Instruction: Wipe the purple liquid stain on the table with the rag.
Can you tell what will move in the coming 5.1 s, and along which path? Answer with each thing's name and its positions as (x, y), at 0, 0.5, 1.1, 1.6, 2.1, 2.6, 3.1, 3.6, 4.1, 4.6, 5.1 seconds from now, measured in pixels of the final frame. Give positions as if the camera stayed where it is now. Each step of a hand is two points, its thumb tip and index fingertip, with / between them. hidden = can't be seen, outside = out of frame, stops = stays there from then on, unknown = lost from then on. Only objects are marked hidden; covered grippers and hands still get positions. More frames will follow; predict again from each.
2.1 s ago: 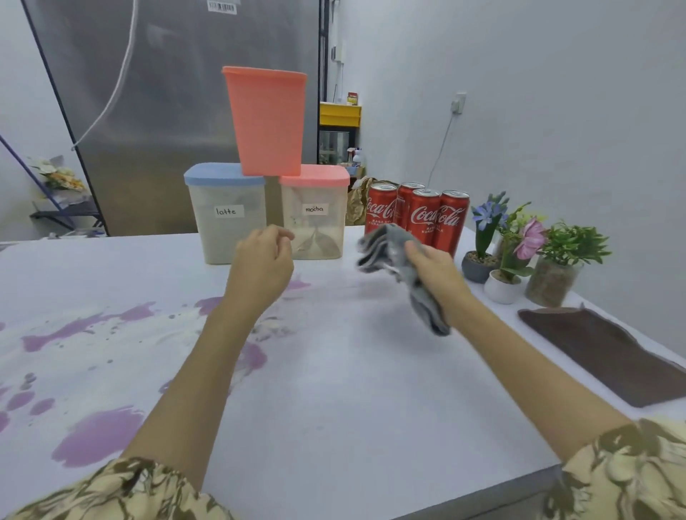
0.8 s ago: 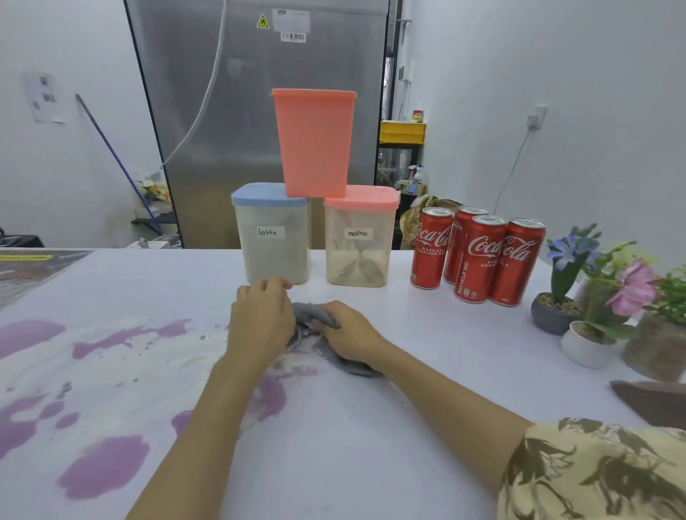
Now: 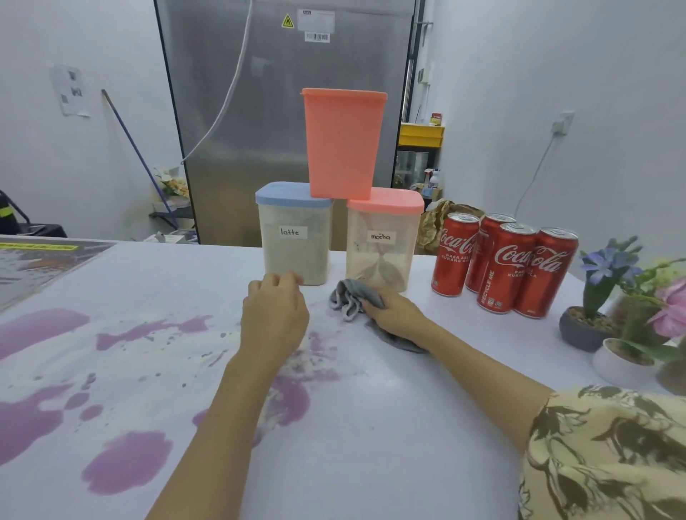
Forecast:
grey rag: (362, 306) (442, 314) (409, 312) (387, 328) (503, 338) (346, 342) (428, 307) (359, 316) (368, 320) (337, 338) (390, 377)
left hand: (288, 284)/(294, 276) (302, 290)/(307, 284) (334, 300)/(342, 291) (352, 307)/(360, 300) (352, 311)/(362, 301) (314, 291)/(325, 282) (321, 304)/(330, 287) (287, 301)/(297, 283) (275, 295)/(286, 280) (232, 308)/(250, 292) (211, 323)/(240, 304)
right hand: (362, 298)/(360, 292) (426, 290)/(432, 296) (425, 285)/(420, 298) (394, 323)/(386, 323) (491, 321)/(498, 309) (340, 316)/(333, 324) (412, 289)/(416, 279) (351, 299)/(341, 295) (363, 290)/(355, 291) (324, 327)/(327, 325) (384, 355)/(389, 356)

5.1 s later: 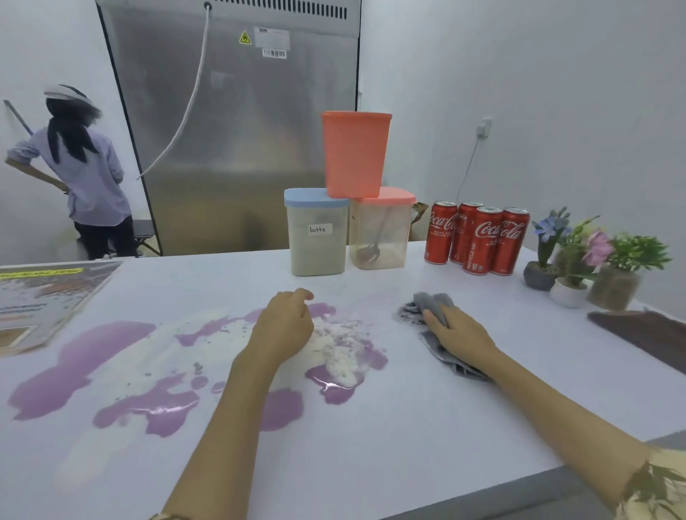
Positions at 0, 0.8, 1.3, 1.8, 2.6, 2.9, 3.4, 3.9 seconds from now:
grey rag: (431, 325) (411, 305) (307, 315) (357, 291) (393, 290) (319, 317) (423, 322) (397, 325)
left hand: (297, 303)/(309, 288) (260, 299)/(267, 281) (251, 295)/(258, 276) (255, 290)/(261, 268) (258, 294)/(264, 275) (258, 296)/(265, 279) (266, 291)/(275, 281) (271, 295)/(285, 284)
right hand: (427, 308)/(424, 311) (406, 280)/(404, 286) (306, 288)/(298, 293) (340, 274)/(342, 284) (378, 270)/(381, 281) (307, 290)/(297, 298) (407, 295)/(400, 302) (395, 287)/(394, 311)

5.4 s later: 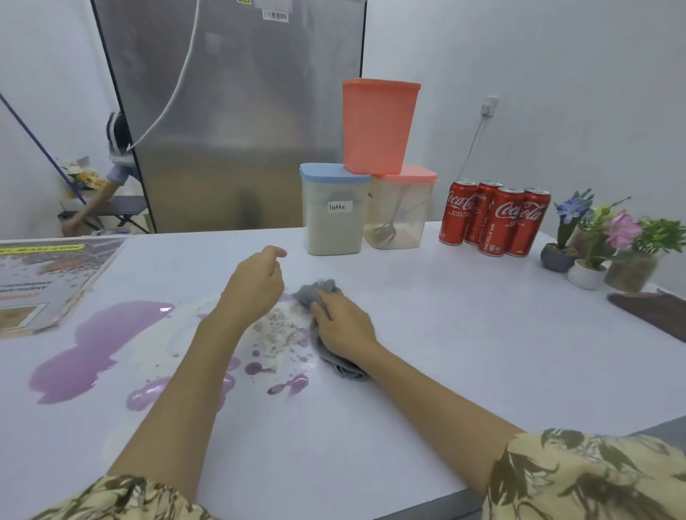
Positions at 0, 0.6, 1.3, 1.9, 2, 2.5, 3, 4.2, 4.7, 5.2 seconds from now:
grey rag: (322, 322) (418, 304) (410, 283) (311, 273) (330, 279) (302, 280) (283, 273) (241, 250) (249, 265) (246, 263)
left hand: (271, 257)/(282, 248) (264, 257)/(275, 250) (242, 264)/(251, 256) (222, 264)/(232, 254) (218, 265)/(229, 255) (220, 267)/(231, 257) (198, 275)/(211, 260) (229, 211)/(244, 218) (271, 251)/(246, 224) (253, 219)/(256, 232)
right hand: (318, 298)/(312, 288) (397, 291)/(397, 294) (402, 266)/(398, 262) (307, 258)/(299, 257) (313, 259)/(305, 258) (296, 254)/(292, 269) (293, 279)/(283, 269) (256, 258)/(266, 249) (252, 223)/(252, 238) (269, 232)/(268, 221)

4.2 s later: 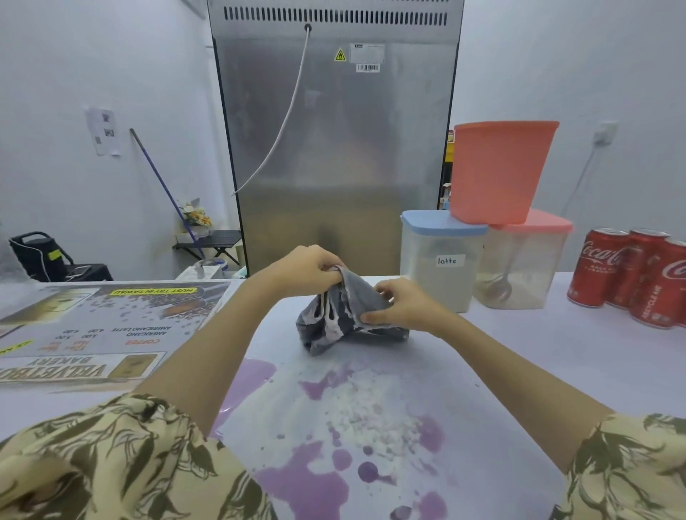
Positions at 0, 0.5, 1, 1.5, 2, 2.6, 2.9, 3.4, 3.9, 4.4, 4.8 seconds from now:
grey rag: (345, 311) (354, 329) (351, 328) (370, 343) (363, 332) (372, 335) (372, 320) (370, 270) (376, 258) (377, 291) (361, 276)
left hand: (337, 269)/(349, 275) (380, 316)/(353, 283) (364, 280)/(364, 293) (332, 327)/(338, 317) (358, 266)/(341, 292) (340, 319)/(346, 308) (359, 256)/(353, 266) (375, 198)/(359, 209) (323, 246)/(325, 240) (310, 251)/(309, 263) (301, 223)/(305, 228)
right hand: (360, 320)/(370, 309) (359, 283)/(357, 297) (379, 295)/(375, 279) (434, 307)/(403, 306) (365, 287)/(369, 289) (407, 298)/(397, 292) (368, 259)/(383, 257) (412, 259)/(419, 257) (414, 215)/(417, 208) (439, 218)/(432, 223) (438, 235)/(431, 244)

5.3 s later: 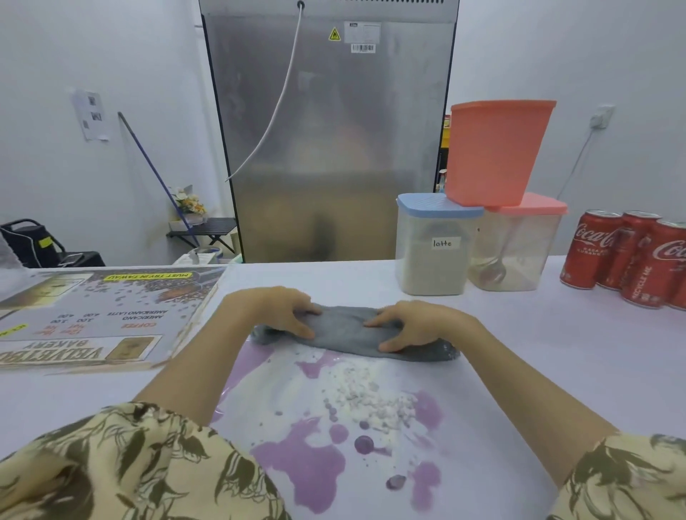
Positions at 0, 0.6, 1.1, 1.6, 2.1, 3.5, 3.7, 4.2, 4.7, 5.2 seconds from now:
grey rag: (352, 330) (314, 303) (308, 329) (260, 298) (211, 342) (176, 401) (217, 391) (139, 421) (173, 448) (114, 444)
left hand: (313, 335)/(321, 313) (278, 302)/(295, 295) (270, 338)/(289, 328) (197, 293)/(236, 291) (167, 347)/(212, 314) (183, 372)/(192, 331) (229, 370)/(237, 341) (122, 351)/(139, 325) (179, 388)/(200, 374) (139, 355)/(163, 332)
right hand: (379, 348)/(368, 327) (338, 301)/(324, 288) (356, 323)/(343, 329) (333, 281)/(291, 284) (231, 322)/(210, 319) (188, 338)/(162, 301) (245, 320)/(227, 299) (264, 356)/(240, 355) (173, 452)/(167, 443) (106, 519)/(56, 501)

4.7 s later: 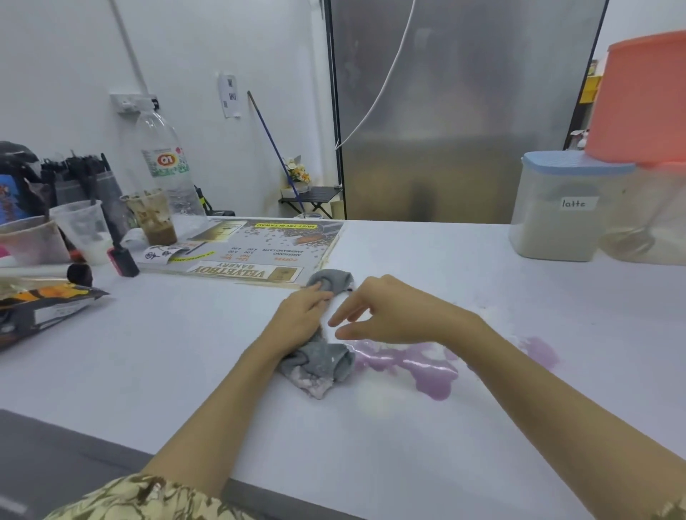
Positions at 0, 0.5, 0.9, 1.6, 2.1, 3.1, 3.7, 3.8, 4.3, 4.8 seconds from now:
grey rag: (319, 343) (294, 323) (251, 339) (299, 333) (383, 362) (358, 343) (290, 394) (333, 406) (350, 336) (348, 371)
left hand: (325, 301)/(336, 295) (302, 271)/(316, 258) (260, 307)/(252, 284) (295, 272)/(323, 250) (358, 324)/(374, 299) (318, 305)/(340, 276) (273, 340)/(258, 316) (310, 351)/(296, 315) (316, 275)/(336, 248) (346, 290)/(348, 274)
right hand: (337, 331)/(329, 328) (300, 361)/(271, 344) (245, 395)/(226, 363) (328, 379)/(307, 372) (401, 395)/(393, 386) (388, 362)/(391, 365) (301, 440)/(291, 440) (356, 451)/(341, 447) (377, 351)/(353, 349) (404, 308)/(386, 309)

